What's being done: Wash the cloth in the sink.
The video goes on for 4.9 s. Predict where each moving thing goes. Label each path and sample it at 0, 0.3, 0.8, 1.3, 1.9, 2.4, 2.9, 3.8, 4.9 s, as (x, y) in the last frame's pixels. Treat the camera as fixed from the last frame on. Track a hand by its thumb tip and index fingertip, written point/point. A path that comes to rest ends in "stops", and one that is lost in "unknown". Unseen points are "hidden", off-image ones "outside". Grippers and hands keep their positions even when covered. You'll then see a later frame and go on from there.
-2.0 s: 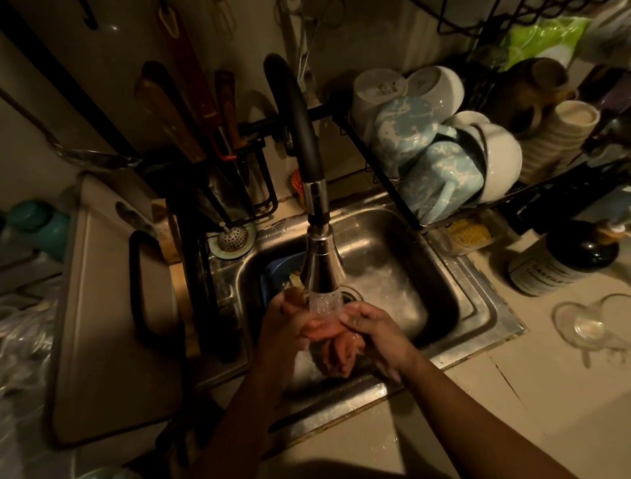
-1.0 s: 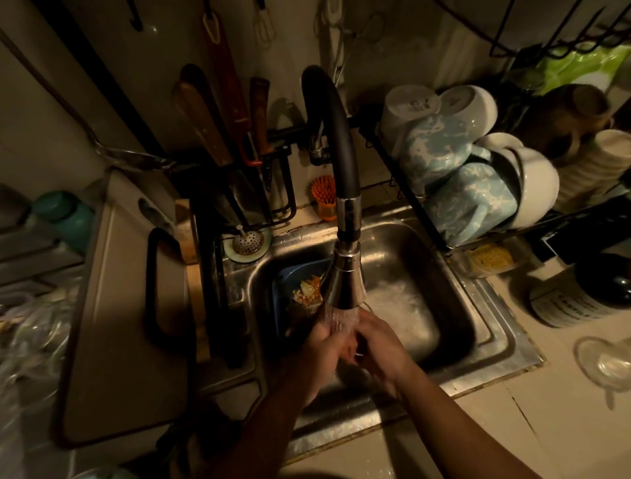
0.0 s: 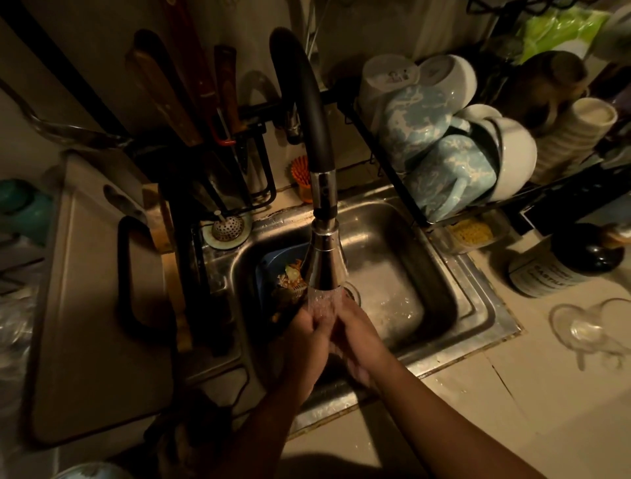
orange-red cloth: (328, 318) (341, 323) (332, 330) (332, 330) (337, 320) (327, 324) (330, 326) (337, 319) (331, 323)
left hand: (331, 312)/(333, 303) (332, 323)/(307, 310) (323, 312)/(328, 310) (308, 322)/(321, 305) (322, 314)/(322, 320) (317, 326)/(323, 315) (309, 314)/(314, 310) (308, 297)/(315, 295) (303, 304)/(307, 304)
right hand: (337, 295)/(313, 303) (338, 304)/(326, 305) (337, 301)/(328, 303) (332, 315)/(331, 321) (347, 300)/(332, 305) (339, 328)/(321, 317) (337, 324)/(323, 318) (340, 318)/(332, 314) (344, 327)/(325, 320)

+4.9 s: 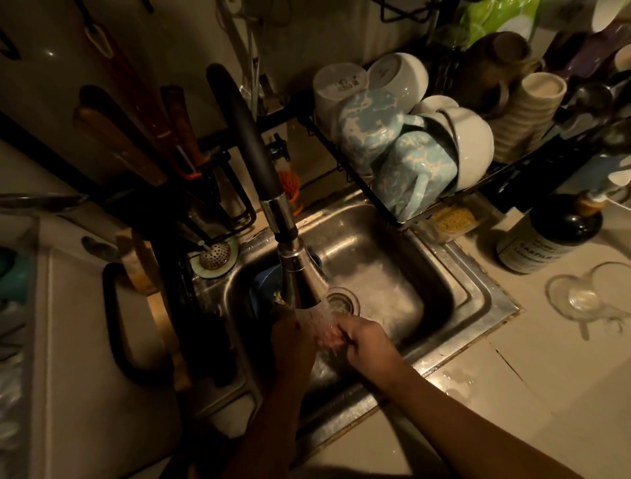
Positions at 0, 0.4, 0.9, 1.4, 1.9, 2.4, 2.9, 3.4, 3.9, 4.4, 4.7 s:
orange-red cloth: (328, 335) (337, 323) (330, 334) (336, 322) (338, 325) (337, 332) (336, 339) (334, 356) (326, 325) stops
left hand: (299, 320)/(303, 318) (315, 325)/(326, 319) (314, 322)/(315, 325) (311, 319)/(315, 314) (346, 323)/(351, 307) (332, 336)/(331, 328) (324, 307)/(323, 308) (328, 332)/(324, 321) (314, 324)/(321, 323) (308, 329)/(319, 324) (310, 315)/(315, 314)
right hand: (340, 337)/(319, 333) (335, 314)/(324, 317) (339, 332)/(335, 329) (328, 316)/(328, 321) (341, 315)/(339, 321) (347, 323)/(344, 327) (333, 330)/(331, 337) (339, 302)/(336, 323) (336, 311)/(330, 301) (327, 323)/(331, 329) (326, 321)/(323, 328)

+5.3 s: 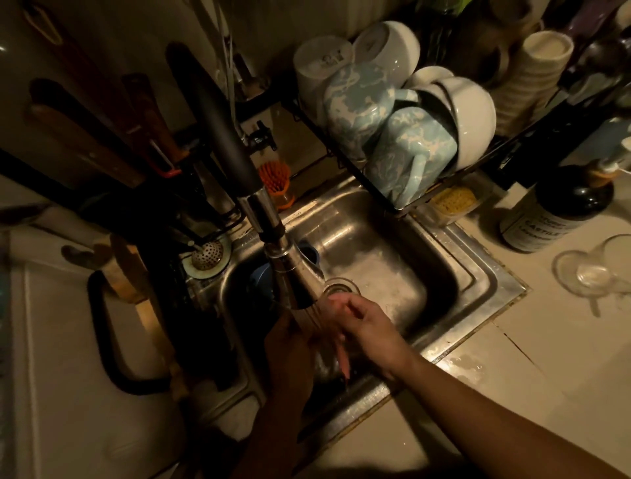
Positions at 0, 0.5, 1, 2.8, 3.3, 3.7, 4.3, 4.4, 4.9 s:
orange-red cloth: (333, 326) (332, 324) (341, 286) (347, 305) (358, 304) (345, 301) (364, 293) (359, 297) (365, 303)
left hand: (309, 322)/(313, 309) (319, 333)/(326, 321) (278, 215)/(286, 208) (346, 303)/(356, 303) (343, 315)/(347, 292) (350, 311)/(334, 279) (342, 284)/(350, 285) (345, 285)/(356, 288) (334, 294)/(345, 298)
right hand: (330, 303)/(324, 306) (333, 318)/(332, 323) (349, 270)/(342, 273) (341, 298)/(333, 274) (342, 319)/(341, 303) (338, 309)/(337, 310) (359, 296)/(356, 298) (360, 300)/(356, 295) (365, 276)/(346, 315)

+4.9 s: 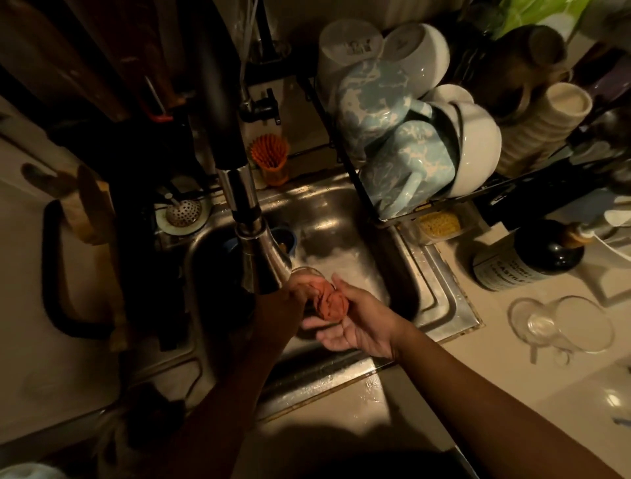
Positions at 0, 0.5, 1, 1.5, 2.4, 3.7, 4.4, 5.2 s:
orange-red cloth: (328, 300) (312, 300) (330, 294) (333, 300) (329, 299) (330, 275) (330, 285) (334, 284)
left hand: (301, 284)/(310, 290) (306, 294)/(316, 295) (334, 310)/(341, 277) (329, 284)/(330, 292) (320, 283)/(332, 289) (311, 259)/(317, 274) (318, 268)/(326, 267) (325, 279)/(329, 269)
right hand: (335, 275)/(306, 307) (318, 314)/(311, 299) (335, 311)/(323, 303) (342, 322)/(328, 317) (339, 286)/(329, 272) (357, 252)/(322, 270) (344, 284)/(334, 269) (335, 276)/(323, 284)

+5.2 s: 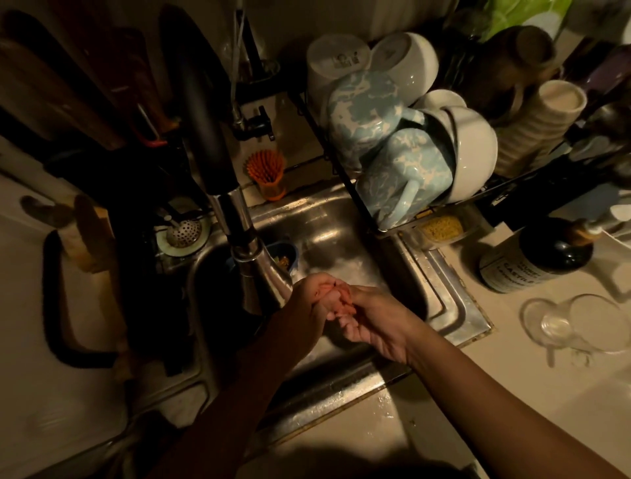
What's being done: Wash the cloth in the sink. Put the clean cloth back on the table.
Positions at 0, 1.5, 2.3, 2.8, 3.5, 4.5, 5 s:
orange-red cloth: (337, 297) (323, 290) (335, 296) (330, 288) (321, 294) hidden hidden
left hand: (328, 292)/(331, 282) (314, 300)/(320, 278) (319, 290)/(326, 276) (324, 286)/(331, 283) (297, 279)/(301, 282) unknown
right hand: (338, 289)/(327, 297) (333, 293)/(327, 280) (348, 289)/(330, 285) (341, 294)/(337, 274) (330, 297)/(327, 291) unknown

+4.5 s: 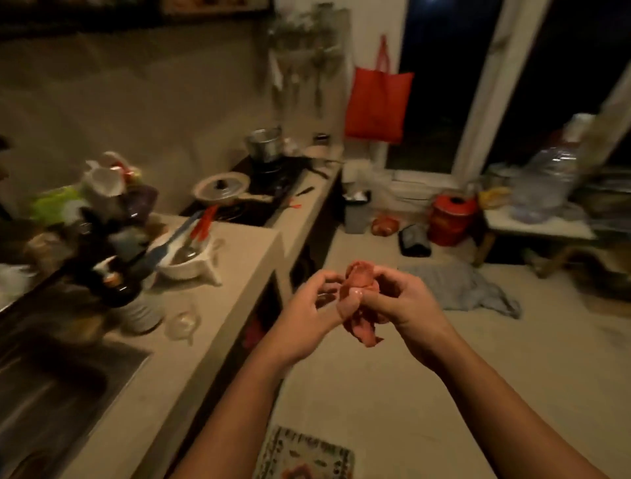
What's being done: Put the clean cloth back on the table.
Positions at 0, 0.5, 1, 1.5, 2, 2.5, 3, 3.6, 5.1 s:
orange-red cloth: (361, 301) outside outside outside outside outside outside outside outside
left hand: (363, 296)/(353, 277) (607, 285)/(613, 292) outside outside outside outside outside outside unknown
right hand: (354, 294)/(348, 282) outside outside outside outside outside outside outside outside

